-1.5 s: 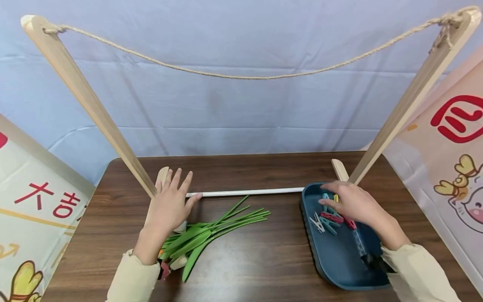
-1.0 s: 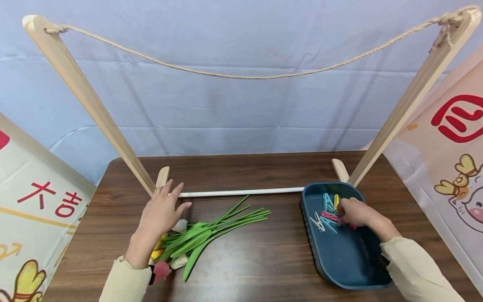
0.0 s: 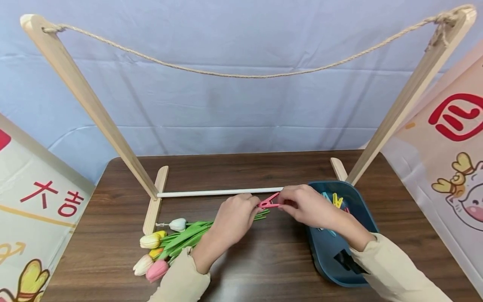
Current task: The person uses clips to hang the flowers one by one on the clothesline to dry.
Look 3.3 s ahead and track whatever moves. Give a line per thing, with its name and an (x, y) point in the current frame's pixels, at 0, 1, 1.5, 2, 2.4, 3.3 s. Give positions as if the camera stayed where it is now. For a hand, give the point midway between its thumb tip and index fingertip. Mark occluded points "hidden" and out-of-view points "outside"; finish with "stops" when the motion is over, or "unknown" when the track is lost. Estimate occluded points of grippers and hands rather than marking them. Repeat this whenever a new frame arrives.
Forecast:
red clothespin: (269, 202) (294, 198) (299, 196) (295, 187) (283, 170) (218, 75)
orange-yellow tulip: hidden (202, 225) (200, 197) (194, 147) (189, 130) (185, 122)
left hand: (266, 209) (218, 221) (206, 198) (199, 153) (196, 143) (193, 136)
right hand: (284, 207) (307, 199) (312, 197) (307, 188) (296, 171) (234, 72)

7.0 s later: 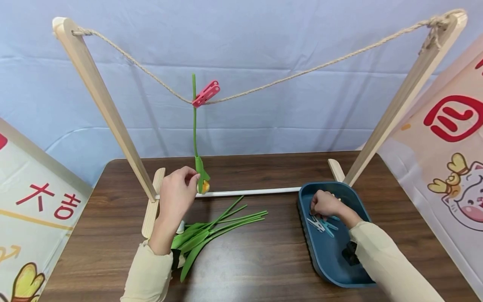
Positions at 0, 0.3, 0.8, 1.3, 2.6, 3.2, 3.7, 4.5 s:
light gray clothespin: (316, 223) (318, 223) (313, 194) (271, 188) (251, 195) (256, 185) (267, 183) (276, 187)
left hand: (204, 175) (205, 181) (226, 194) (258, 197) (250, 203) (241, 197) (221, 214) (221, 217)
right hand: (318, 212) (323, 211) (323, 184) (283, 179) (263, 188) (270, 185) (281, 184) (290, 186)

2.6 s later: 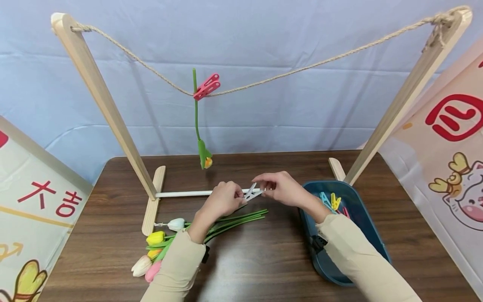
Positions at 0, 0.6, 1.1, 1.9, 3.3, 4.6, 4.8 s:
light gray clothespin: (251, 194) (256, 184) (268, 182) (276, 186) (290, 182) (265, 138) (255, 125)
pink tulip: (194, 236) (194, 236) (194, 236) (197, 233) (215, 179) (217, 145) (217, 145)
left hand: (250, 202) (241, 196) (221, 213) (221, 215) (227, 176) (223, 144) (223, 143)
right hand: (263, 187) (270, 184) (282, 182) (290, 185) (304, 181) (280, 139) (271, 125)

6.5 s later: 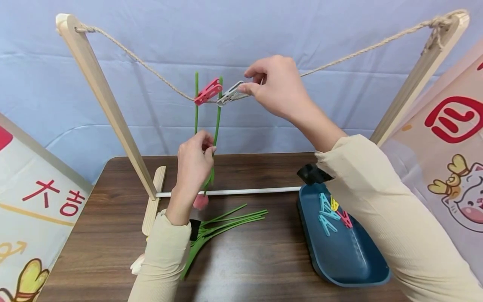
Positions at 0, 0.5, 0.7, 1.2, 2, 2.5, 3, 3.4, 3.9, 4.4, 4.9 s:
pink tulip: (215, 144) (218, 144) (222, 137) stops
light blue clothespin: (327, 225) (327, 225) (327, 225) (327, 225) (327, 225) (322, 210) (282, 207) (273, 205) (261, 195) (275, 192) (285, 195)
left hand: (220, 145) (220, 147) (220, 151) (224, 162) (228, 180) (234, 188) (270, 204) (267, 203) (255, 195) (229, 197) (214, 212)
right hand: (248, 84) (284, 139) (305, 157) (332, 193) (342, 229) (340, 211) (296, 204) (284, 202) (277, 198) (288, 195) (299, 196)

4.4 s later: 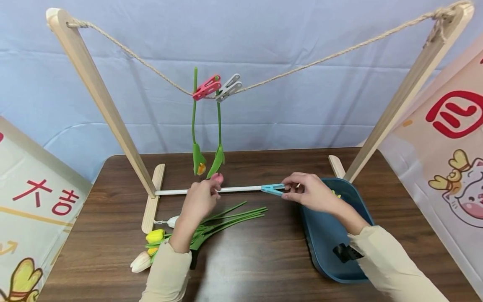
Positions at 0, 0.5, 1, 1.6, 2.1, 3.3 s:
light blue clothespin: (273, 190) (284, 192) (286, 189) (288, 187) (293, 183) (274, 111)
pale cream-pink tulip: (190, 230) (190, 230) (191, 228) (188, 218) (218, 173) (232, 137)
left hand: (227, 195) (213, 210) (209, 213) (208, 206) (228, 169) (239, 138)
right hand: (287, 192) (298, 193) (302, 189) (302, 187) (308, 183) (292, 109)

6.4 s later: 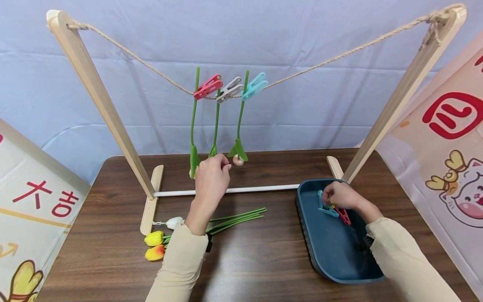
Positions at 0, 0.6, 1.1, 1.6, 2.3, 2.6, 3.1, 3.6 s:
light blue clothespin: (328, 211) (328, 212) (319, 208) (292, 191) (267, 192) (261, 190) (258, 190) (269, 181)
left hand: (234, 165) (230, 176) (234, 187) (262, 198) (265, 199) (259, 197) (255, 197) (232, 211)
right hand: (332, 201) (326, 208) (329, 201) (306, 184) (281, 186) (275, 186) (270, 188) (284, 182)

